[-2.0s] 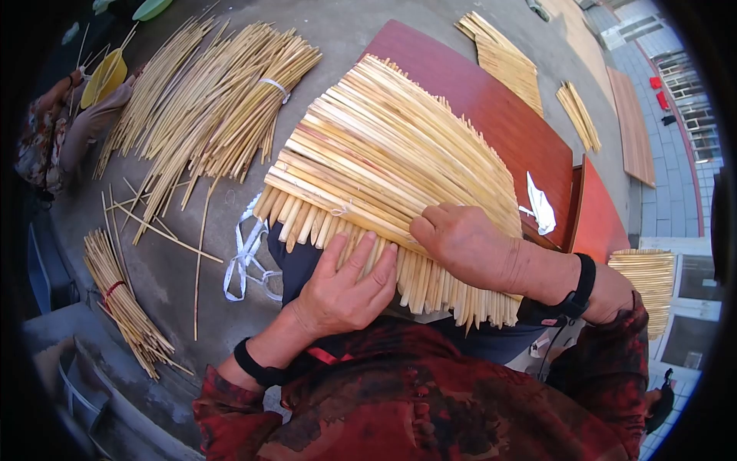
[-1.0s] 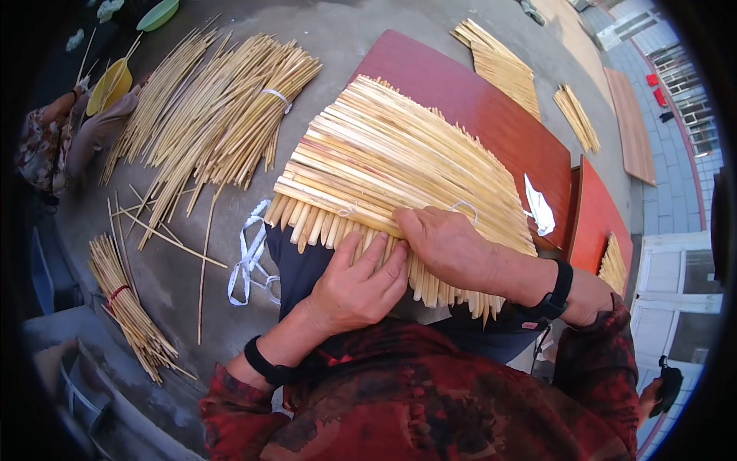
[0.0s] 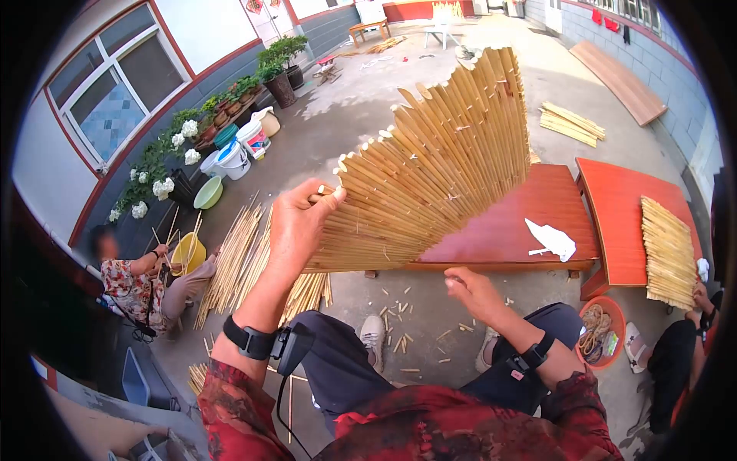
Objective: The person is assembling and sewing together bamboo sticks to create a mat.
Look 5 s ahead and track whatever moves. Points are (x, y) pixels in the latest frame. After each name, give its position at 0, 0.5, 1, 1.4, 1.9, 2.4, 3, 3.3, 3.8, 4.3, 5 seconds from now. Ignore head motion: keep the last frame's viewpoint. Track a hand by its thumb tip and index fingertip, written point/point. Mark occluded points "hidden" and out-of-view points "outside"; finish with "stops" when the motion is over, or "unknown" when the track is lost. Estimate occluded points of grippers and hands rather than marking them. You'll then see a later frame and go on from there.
sewn bamboo stick mat: (426, 179) (402, 214) (398, 218) (428, 211) (409, 261) (400, 253) (397, 204) (390, 226) (382, 237) (385, 263) (381, 274)
left hand: (339, 195)/(333, 200) (328, 216)/(330, 223) (326, 228)/(327, 236) (350, 241)/(342, 238) (361, 298)/(358, 286) (353, 275)/(347, 261) (331, 207)/(323, 214) (323, 232)/(322, 241) (318, 243)/(321, 250) (309, 283)/(313, 287) (322, 307)/(319, 303)
right hand: (447, 283)/(446, 274) (434, 287)/(432, 287) (428, 291)/(429, 282) (448, 253)/(443, 249) (452, 273)/(441, 263) (416, 275)/(411, 271) (430, 254)/(427, 233) (428, 263)/(426, 241) (411, 286)/(406, 266) (409, 304)/(406, 283) (407, 312)/(402, 292)

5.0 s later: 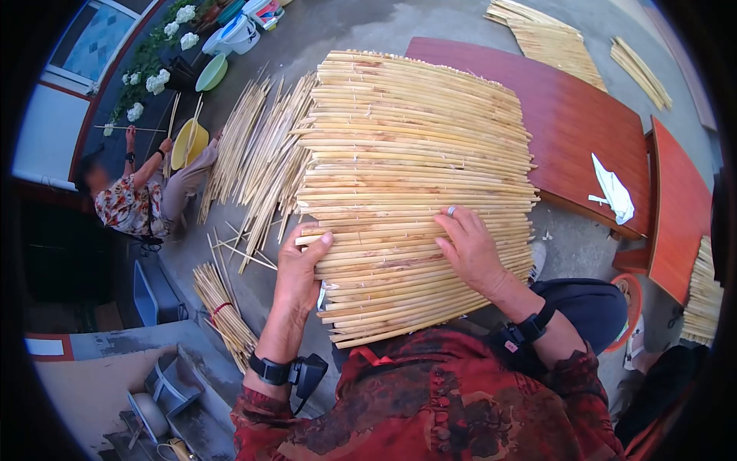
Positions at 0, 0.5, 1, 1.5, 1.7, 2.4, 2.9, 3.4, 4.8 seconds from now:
sewn bamboo stick mat: (417, 190) (418, 188) (424, 185) (426, 182) (439, 181) (430, 170) (423, 169) (432, 167) (439, 168)
red-handled pliers: hidden hidden hidden hidden hidden (562, 292) (559, 291) hidden (375, 219)
left hand: (329, 235)/(325, 226) (330, 234)/(327, 225) (333, 232)/(329, 217) (336, 232)/(330, 215) (338, 233)/(331, 216) (320, 230)/(314, 211) (307, 219)/(308, 206) (324, 183)/(326, 179) (369, 232)/(380, 222)
right hand: (442, 244)/(441, 218) (443, 247)/(443, 220) (463, 257)/(463, 234) (449, 272)/(449, 255) (492, 269)/(490, 248) (559, 296)/(560, 295) (552, 302)/(553, 302) (590, 333)/(595, 328) (382, 225)/(381, 226)

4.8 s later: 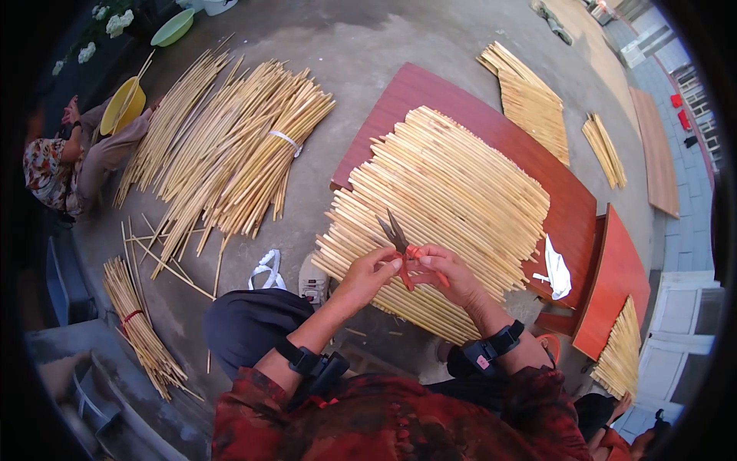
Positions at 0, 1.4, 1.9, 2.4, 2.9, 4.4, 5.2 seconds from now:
sewn bamboo stick mat: (438, 217) (438, 217) (438, 217) (433, 216) (434, 216) (445, 231) (450, 226)
red-handled pliers: (407, 250) (400, 219) (396, 213) (396, 215) (394, 215) (613, 274) (479, 332)
left hand: (399, 263)/(400, 254) (353, 234)/(359, 233) (329, 218)/(324, 207) (354, 196)/(339, 198) (355, 198)/(343, 201) (346, 216)/(337, 223) (349, 187)/(341, 198)
right hand: (422, 258)/(413, 259) (411, 229)/(411, 216) (409, 222)/(406, 207) (405, 221)/(405, 209) (407, 217)/(404, 210) (606, 299)/(612, 278) (487, 345)/(490, 344)

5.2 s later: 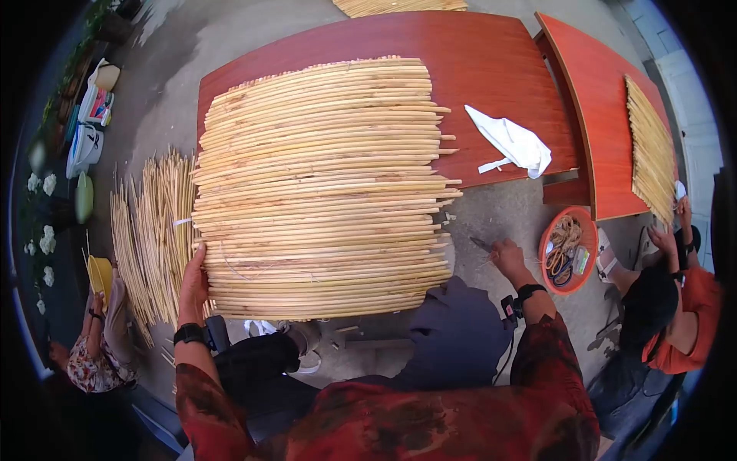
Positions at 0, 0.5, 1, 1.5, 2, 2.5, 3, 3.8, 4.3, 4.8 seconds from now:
sewn bamboo stick mat: (320, 190) (209, 305) outside outside outside outside outside outside outside (223, 435)
red-handled pliers: (487, 247) (491, 259) (496, 272) (501, 287) stops
needle with white thread: (230, 266) (230, 266) (290, 328) (309, 359) (310, 396) (427, 384) (304, 349) (279, 399) (285, 392) (407, 316)
left hand: (207, 236)/(222, 238) (173, 289)/(188, 280) outside/(233, 457) outside (262, 451)/(253, 429) (245, 442)/(240, 420) (244, 444)/(240, 424) (244, 446)/(241, 430) (240, 443)/(237, 421) (281, 458)/(274, 431)
right hand: (499, 263)/(502, 259) (543, 229)/(540, 200) (286, 444)/(280, 431) outside/(301, 457) outside outside (291, 436)/(281, 423) outside outside (496, 378)/(500, 374)

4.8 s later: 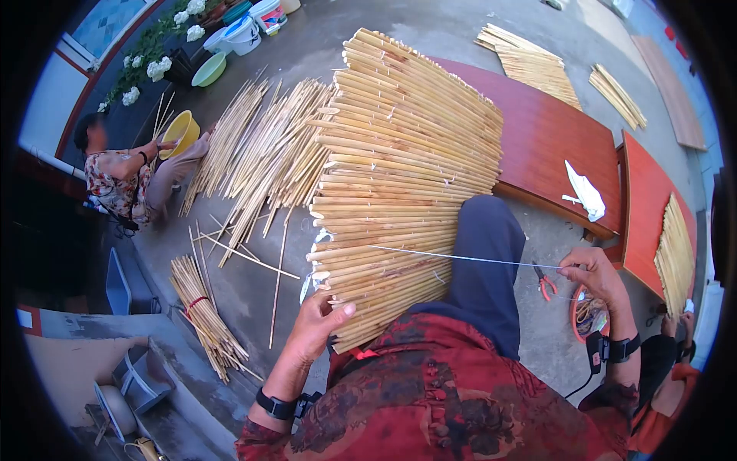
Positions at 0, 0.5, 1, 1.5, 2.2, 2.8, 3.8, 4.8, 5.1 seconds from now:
sewn bamboo stick mat: (405, 184) (404, 186) (419, 180) (434, 175) (426, 178) (424, 172) hidden (486, 224) (486, 228)
needle with white thread: (484, 259) (498, 243) (519, 209) (415, 258) (404, 252) (404, 251) (397, 248) hidden hidden
left hand: (353, 304)/(350, 286) (356, 292)/(356, 272) (363, 299)/(366, 281) (367, 297)/(371, 280) (365, 298)/(370, 279) (362, 294)/(365, 273) unknown
right hand: (563, 270)/(565, 271) (622, 236)/(620, 238) (628, 165)/(623, 160) (436, 261)/(433, 254) (423, 262)/(406, 246) (415, 252)/(397, 243) (411, 258)/(393, 240) (478, 301)/(476, 294) (492, 301)/(491, 292)

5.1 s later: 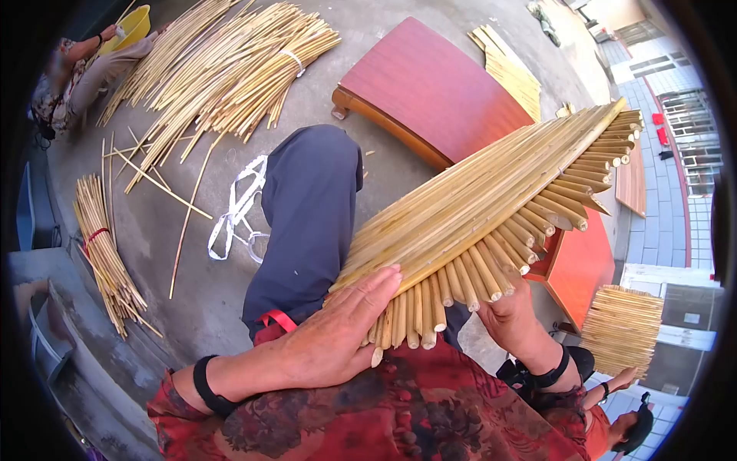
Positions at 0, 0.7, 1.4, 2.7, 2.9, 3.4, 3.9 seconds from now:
sewn bamboo stick mat: (484, 225) (480, 221) (475, 216) (474, 204) (476, 203) (480, 199) (475, 189)
needle with white thread: hidden hidden hidden hidden hidden (400, 249) (387, 241)
left hand: (369, 344)/(397, 274) (364, 339)/(392, 266) (372, 333)/(390, 267) (370, 327)/(392, 261) (367, 326)/(390, 257) (364, 322)/(394, 248) (360, 313)/(390, 241)
right hand: (464, 298)/(467, 290) (479, 294)/(467, 278) (479, 290)/(459, 269) (453, 281)/(441, 266) (457, 277)/(455, 262) (453, 273)/(454, 260) (433, 262)/(441, 247)

